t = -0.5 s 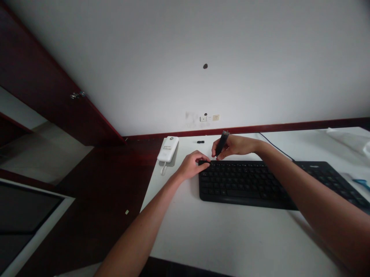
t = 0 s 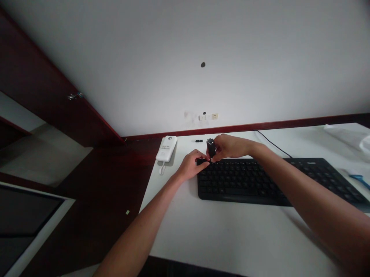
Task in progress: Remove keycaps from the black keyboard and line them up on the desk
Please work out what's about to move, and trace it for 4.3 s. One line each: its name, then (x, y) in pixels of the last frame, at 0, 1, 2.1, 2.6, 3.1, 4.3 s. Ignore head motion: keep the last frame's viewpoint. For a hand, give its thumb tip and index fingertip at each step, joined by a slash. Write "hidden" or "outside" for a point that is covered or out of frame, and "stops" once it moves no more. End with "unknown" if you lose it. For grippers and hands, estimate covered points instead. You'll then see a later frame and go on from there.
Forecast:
black wire keycap puller: (212, 148) (230, 147) (225, 149) (221, 145) (224, 144) (219, 165)
left hand: (210, 163)/(209, 160) (210, 163)/(211, 163) (209, 163)/(212, 162) (212, 163)/(212, 161) (212, 162)/(212, 161) (206, 154)/(208, 158)
right hand: (213, 162)/(211, 160) (219, 159)/(218, 157) (215, 162)/(216, 158) (213, 159)/(213, 155) (214, 158)/(215, 154) (222, 164)/(211, 163)

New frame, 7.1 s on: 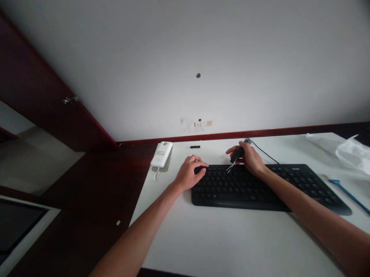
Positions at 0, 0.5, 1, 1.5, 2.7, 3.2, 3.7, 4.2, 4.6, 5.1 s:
black wire keycap puller: (239, 153) (236, 146) (230, 149) (228, 152) (228, 161) (228, 159) (224, 155) (222, 151) (222, 152) (229, 165)
right hand: (239, 139)/(228, 151) (226, 148)/(226, 151) (221, 154)/(222, 157) (219, 159)/(219, 159) (217, 168)/(213, 166) (217, 168)/(214, 165) (212, 165)/(213, 165) (212, 163)/(213, 162) (212, 164)/(213, 163) (218, 170)/(214, 168)

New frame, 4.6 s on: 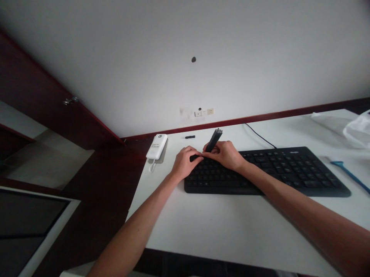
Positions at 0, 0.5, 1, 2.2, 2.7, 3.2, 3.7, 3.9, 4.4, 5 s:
black wire keycap puller: (213, 141) (220, 154) (215, 146) (214, 140) (213, 141) (216, 143) (216, 141) (220, 143) stops
right hand: (203, 153)/(205, 152) (209, 159)/(205, 158) (206, 155)/(205, 154) (206, 156)/(206, 152) (205, 155)/(205, 152) (206, 155)/(206, 153) (204, 153)/(205, 152) (206, 149)/(206, 152) stops

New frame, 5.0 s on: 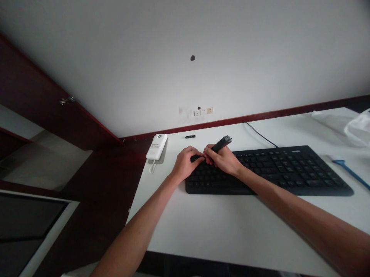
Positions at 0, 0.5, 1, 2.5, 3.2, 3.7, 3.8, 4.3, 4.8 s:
black wire keycap puller: (220, 145) (231, 146) (232, 150) (210, 128) (200, 131) (202, 131) (202, 131) (202, 131) (203, 127)
black keycap: (206, 157) (209, 155) (213, 156) (206, 134) (196, 136) stops
left hand: (203, 158)/(204, 157) (203, 157)/(203, 156) (193, 151)/(193, 150) (189, 151)/(189, 148) (189, 150)/(191, 149) stops
right hand: (205, 150)/(208, 159) (210, 143)/(211, 153) (213, 141)/(205, 148) (207, 136)/(208, 134) (199, 136)/(198, 134) (201, 136)/(201, 135) (201, 136)/(200, 135) (200, 136)/(200, 135) (201, 130)/(202, 130)

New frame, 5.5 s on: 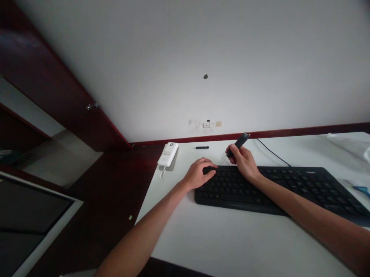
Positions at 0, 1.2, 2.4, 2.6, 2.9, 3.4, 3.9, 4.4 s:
black wire keycap puller: (238, 145) (231, 148) (232, 155) (230, 154) (232, 157) (232, 158) (229, 157) (228, 154)
right hand: (230, 143)/(226, 151) (220, 160)/(220, 162) (224, 167)/(219, 164) (223, 167)/(219, 164) (224, 168)/(220, 165) (223, 169)/(220, 166) stops

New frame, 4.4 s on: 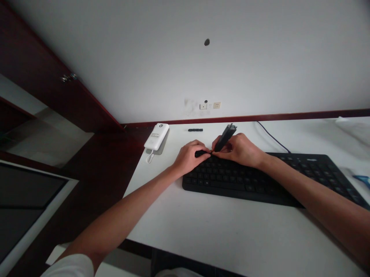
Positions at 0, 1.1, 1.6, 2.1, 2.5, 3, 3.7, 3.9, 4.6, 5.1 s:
black wire keycap puller: (224, 138) (221, 130) (227, 128) (233, 127) (233, 129) (231, 129) (232, 129) (232, 129) (231, 143) (222, 154)
black keycap: (212, 154) (212, 154) (212, 152) (205, 146) (207, 147) (206, 147) (205, 147) (205, 147) (207, 146) (210, 149)
left hand: (209, 155)/(211, 153) (212, 155)/(212, 152) (211, 154)/(212, 153) (205, 147)/(205, 145) (208, 149)/(212, 145) (208, 149)/(211, 147) (206, 148)/(210, 146) (207, 148)/(210, 146) (208, 147)/(207, 143) (210, 150)/(208, 149)
right hand: (214, 154)/(214, 151) (214, 139)/(214, 141) (217, 135)/(218, 137) (224, 130)/(218, 131) (221, 134)/(218, 130) (222, 134)/(219, 132) (221, 133)/(220, 132) (221, 134)/(220, 132) (225, 145)/(221, 144) (213, 152)/(207, 148)

